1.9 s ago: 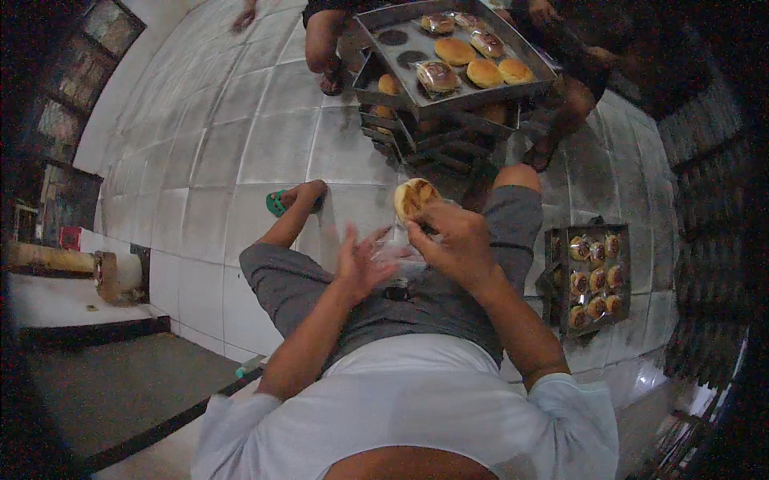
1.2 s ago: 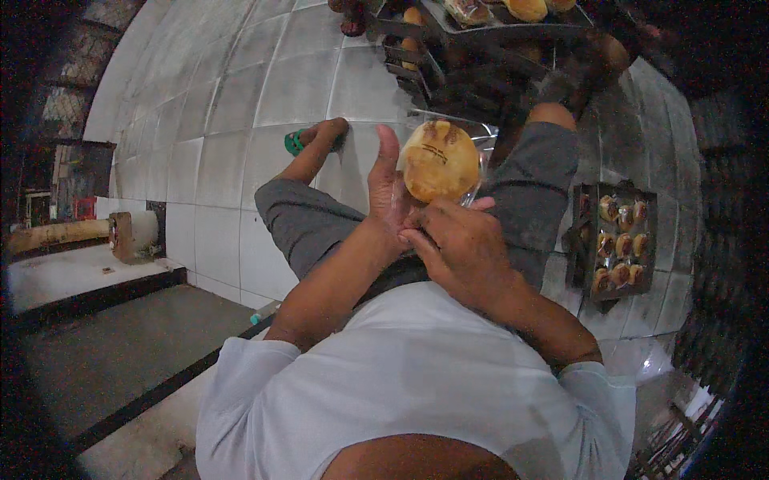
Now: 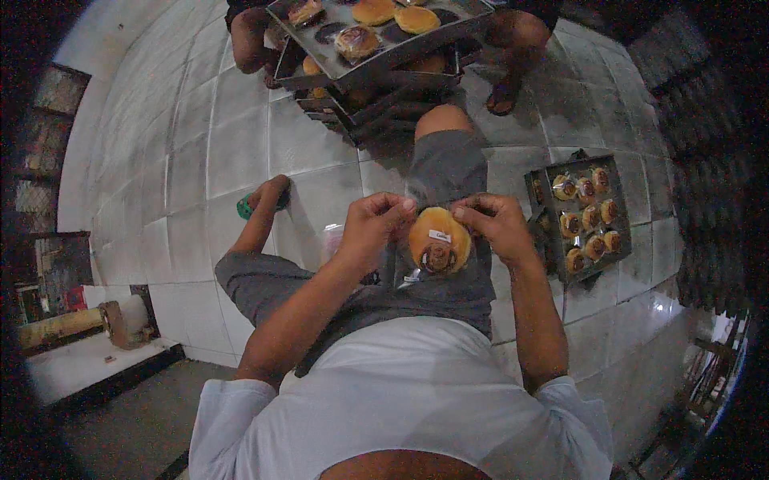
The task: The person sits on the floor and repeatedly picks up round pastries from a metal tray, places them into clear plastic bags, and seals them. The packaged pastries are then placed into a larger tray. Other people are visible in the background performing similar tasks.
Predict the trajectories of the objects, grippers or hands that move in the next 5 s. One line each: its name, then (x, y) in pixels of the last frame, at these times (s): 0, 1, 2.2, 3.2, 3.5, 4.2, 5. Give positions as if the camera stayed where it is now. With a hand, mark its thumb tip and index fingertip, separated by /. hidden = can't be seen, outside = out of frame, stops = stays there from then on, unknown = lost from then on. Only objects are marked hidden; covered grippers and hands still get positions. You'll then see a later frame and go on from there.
round golden pastry: (439, 240) (440, 238) hidden hidden hidden (381, 24) hidden
round golden pastry: (416, 19) (416, 19) (416, 19) (416, 19) (411, 23) (339, 210) (303, 250)
clear printed plastic bag: (437, 238) (439, 238) hidden hidden hidden (381, 24) hidden
clear printed plastic bag: hidden hidden (352, 257) (299, 213) (309, 188) (285, 193) (287, 231)
left hand: (409, 202)/(410, 208) (406, 253)/(397, 257) (347, 278)/(338, 273) (294, 215)/(297, 226) (297, 188)/(305, 203) (286, 220)/(309, 210) (310, 282)/(318, 256)
right hand: (459, 211)/(458, 213) (479, 248)/(480, 248) (369, 278)/(370, 260) outside/(434, 0) (408, 20)/(421, 5) (336, 215)/(346, 195) (309, 249)/(312, 229)

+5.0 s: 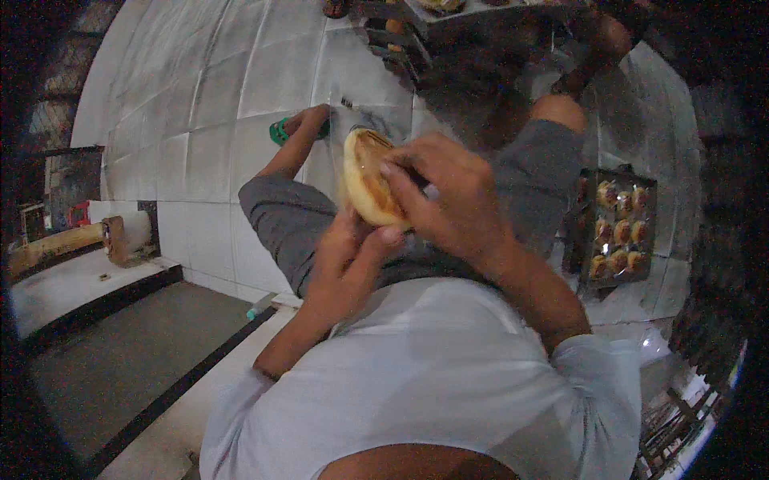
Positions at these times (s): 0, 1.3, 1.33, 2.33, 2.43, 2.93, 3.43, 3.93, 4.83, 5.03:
round golden pastry: hidden outside outside (641, 300) (632, 300) (619, 283) stops
round golden pastry: (375, 178) (361, 190) (363, 188) (366, 180) (360, 184) (363, 181) (431, 145) (427, 154) (518, 201) (536, 170)
clear printed plastic bag: hidden outside outside (641, 300) (632, 300) (619, 283) stops
clear printed plastic bag: (367, 150) (359, 197) (361, 194) (373, 183) (367, 186) (373, 182) (431, 154) (429, 155) (523, 186) (541, 166)
square metal baking tray: (481, 6) outside outside (651, 240) (645, 244) (640, 226) (635, 235) stops
left hand: (385, 217)/(392, 189) (329, 177)/(363, 158) (327, 181)/(359, 161) (338, 161)/(374, 155) (333, 163)/(369, 157) (337, 154)/(378, 142) (344, 118)/(437, 104) (383, 119)/(446, 124) (488, 144)/(483, 148) (492, 117)/(488, 118)
right hand: (389, 177)/(395, 156) (482, 7)/(467, 25) (469, 4)/(455, 21) (609, 245)/(603, 239) (612, 242)/(604, 237) (585, 197)/(575, 205) (416, 241)/(420, 223) (481, 293)/(478, 254) (557, 174)/(550, 180) (577, 167)/(575, 173)

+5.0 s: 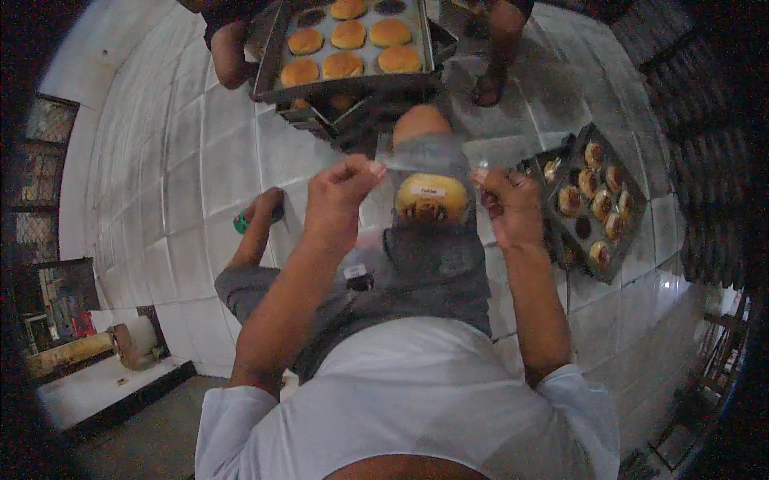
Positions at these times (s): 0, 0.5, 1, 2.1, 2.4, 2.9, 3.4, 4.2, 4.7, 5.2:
round golden pastry: (430, 202) (430, 263) (539, 209) (583, 232) stops
round golden pastry: (399, 59) (399, 59) (399, 59) (399, 59) (425, 61) (366, 155) (319, 209) (303, 243) (334, 204) (321, 234)
clear printed plastic bag: (431, 197) (430, 263) (541, 210) (583, 232) stops
clear printed plastic bag: hidden hidden hidden (249, 209) (266, 217) (260, 190) (240, 206) (298, 245) (324, 232) (325, 259)
left hand: (376, 170)/(377, 170) (393, 283)/(389, 281) (335, 256)/(326, 241) (264, 226)/(272, 224) (279, 224)/(282, 229) (264, 201)/(277, 205) (262, 212)/(282, 202) (292, 254)/(309, 233) (297, 236)/(337, 229) (268, 220)/(329, 186)
right hand: (480, 176)/(481, 182) (477, 262)/(484, 252) (540, 222)/(551, 208) (318, 174)/(324, 167) (407, 42)/(418, 40) (368, 134)/(364, 134) (314, 224)/(330, 191) (314, 236)/(311, 217) (329, 241)/(328, 229) (340, 235)/(339, 199)

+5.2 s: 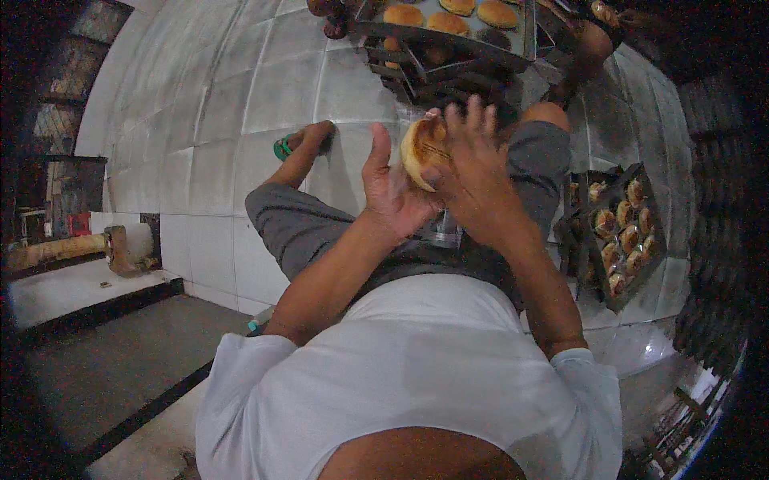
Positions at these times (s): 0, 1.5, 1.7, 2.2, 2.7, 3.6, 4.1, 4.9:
round golden pastry: (429, 152) (503, 197) (500, 154) (461, 219) outside (504, 38) stops
round golden pastry: (447, 24) (447, 24) (447, 24) (447, 24) (447, 24) (447, 24) (458, 28) (401, 127)
clear printed plastic bag: (434, 174) (500, 187) (496, 152) (460, 224) outside (504, 38) stops
clear printed plastic bag: hidden hidden hidden hidden hidden (412, 137) (349, 139) (347, 115)
left hand: (361, 128)/(434, 117) (476, 149)/(473, 156) (465, 110)/(463, 118) (453, 214)/(450, 208) (397, 208)/(403, 192) (439, 226)/(432, 229) (346, 145)/(351, 157) (341, 128)/(363, 129)
right hand: (446, 160)/(460, 126) (537, 161)/(537, 171) (550, 147)/(556, 163) (540, 231)/(547, 222) (536, 18)/outside (425, 157)/(428, 155) (463, 12)/(473, 20) (395, 147)/(408, 125)

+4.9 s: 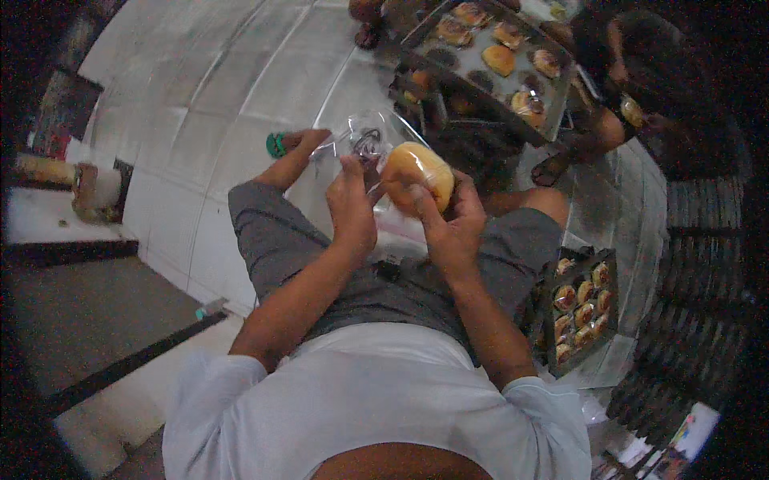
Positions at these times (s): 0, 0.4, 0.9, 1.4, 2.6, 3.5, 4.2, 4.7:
round golden pastry: (417, 178) (393, 202) (412, 202) (445, 185) (532, 274) (473, 274) (558, 111) (480, 80)
clear printed plastic bag: (367, 146) (394, 166) (405, 206) (430, 199) (523, 271) (471, 273) (557, 111) (480, 80)
left hand: (355, 157)/(375, 163) (375, 200)/(390, 178) (390, 216)/(390, 222) (392, 177)/(429, 194) (465, 241)/(483, 245) (442, 270)/(437, 269) (373, 253)/(383, 241) (385, 270)/(378, 258)
right hand: (409, 198)/(424, 177) (406, 242)/(421, 216) (425, 200)/(433, 195) (440, 218)/(449, 205) (516, 298)/(534, 270) (499, 298)/(500, 302) (531, 135)/(559, 110) (402, 262)/(405, 243)

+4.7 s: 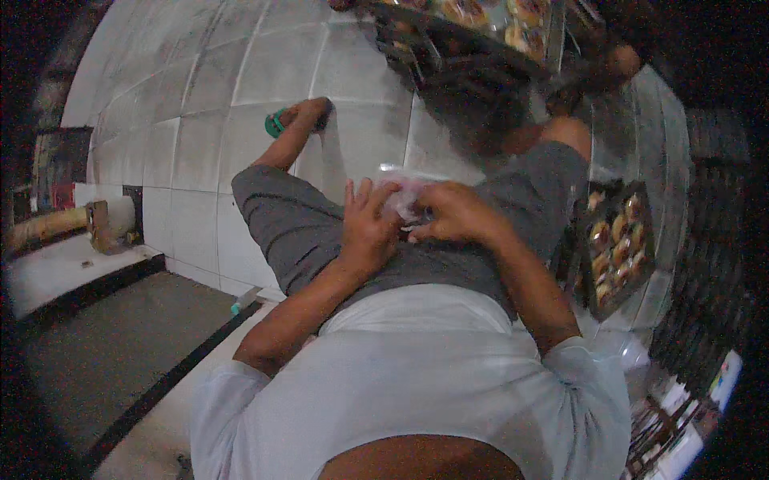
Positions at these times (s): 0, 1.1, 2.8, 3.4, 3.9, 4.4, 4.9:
round golden pastry: (525, 40) (536, 44) (640, 303) (636, 289) stops
round golden pastry: (464, 11) (476, 14) (619, 287) stops
round golden pastry: hidden hidden (452, 34) (452, 34) (452, 45) (432, 94) (435, 127)
clear printed plastic bag: (525, 40) (536, 44) (640, 303) (636, 289) stops
clear printed plastic bag: (464, 11) (476, 14) (619, 287) stops
clear printed plastic bag: (407, 202) (381, 132) (321, 154) (344, 143) (339, 162) (320, 144) (373, 103)
square metal baking tray: (481, 19) outside (622, 252) (625, 247) stops
left hand: (401, 231)/(392, 219) (370, 144)/(373, 143) (320, 168)/(324, 167) (326, 172)/(326, 169) (338, 171)/(340, 168) (314, 140)/(328, 145) (373, 125)/(380, 120)
right hand: (418, 220)/(419, 199) (488, 19)/(469, 28) (626, 315)/(623, 307) (556, 189)/(552, 174) (445, 30)/(467, 32) (437, 81)/(435, 75) (425, 143)/(433, 131)

